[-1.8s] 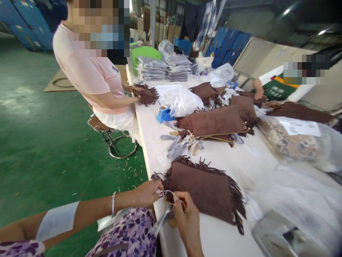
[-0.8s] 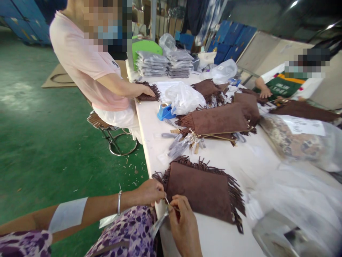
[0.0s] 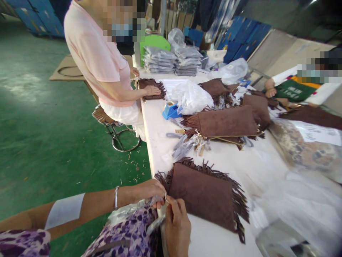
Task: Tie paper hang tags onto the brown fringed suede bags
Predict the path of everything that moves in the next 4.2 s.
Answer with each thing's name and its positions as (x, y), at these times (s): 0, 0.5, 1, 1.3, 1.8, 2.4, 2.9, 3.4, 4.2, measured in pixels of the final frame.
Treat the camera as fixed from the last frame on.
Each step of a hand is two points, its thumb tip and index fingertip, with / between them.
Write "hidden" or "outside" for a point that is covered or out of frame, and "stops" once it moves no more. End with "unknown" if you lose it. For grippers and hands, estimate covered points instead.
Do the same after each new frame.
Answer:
brown paper hang tag with string: hidden hidden hidden hidden (169, 205) (176, 233) (173, 229) hidden hidden
left hand: (165, 196)/(165, 203) (165, 197)/(164, 203) (163, 199)/(163, 207) (162, 200)/(164, 207) (163, 199)/(164, 202) (163, 203)/(164, 201) (167, 199)/(164, 204) (156, 183)/(156, 187) (164, 194)/(165, 189)
right hand: (170, 206)/(166, 199) (169, 203)/(166, 200) (169, 200)/(167, 201) (169, 200)/(168, 199) (169, 201)/(166, 202) (170, 200)/(167, 203) (171, 205)/(168, 201) (173, 205)/(169, 200) (168, 194)/(165, 197)

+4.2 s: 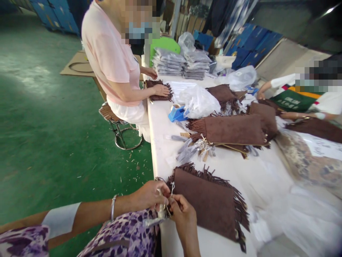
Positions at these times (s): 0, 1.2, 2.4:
left hand: (168, 198)/(169, 192) (166, 199)/(167, 201) (166, 199)/(171, 204)
right hand: (172, 198)/(168, 201) (173, 201)/(168, 202) (174, 217)/(176, 208)

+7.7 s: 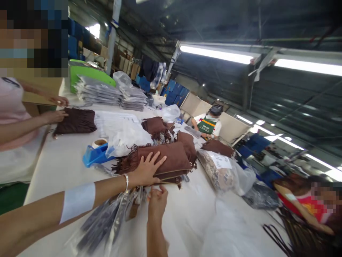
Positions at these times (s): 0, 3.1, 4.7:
brown fringed suede bag: (160, 160) (187, 153) (191, 176)
pile of brown fringed bags: (170, 176) (190, 162) hidden
left hand: (159, 181)/(166, 157) (194, 164)/(197, 154) unknown

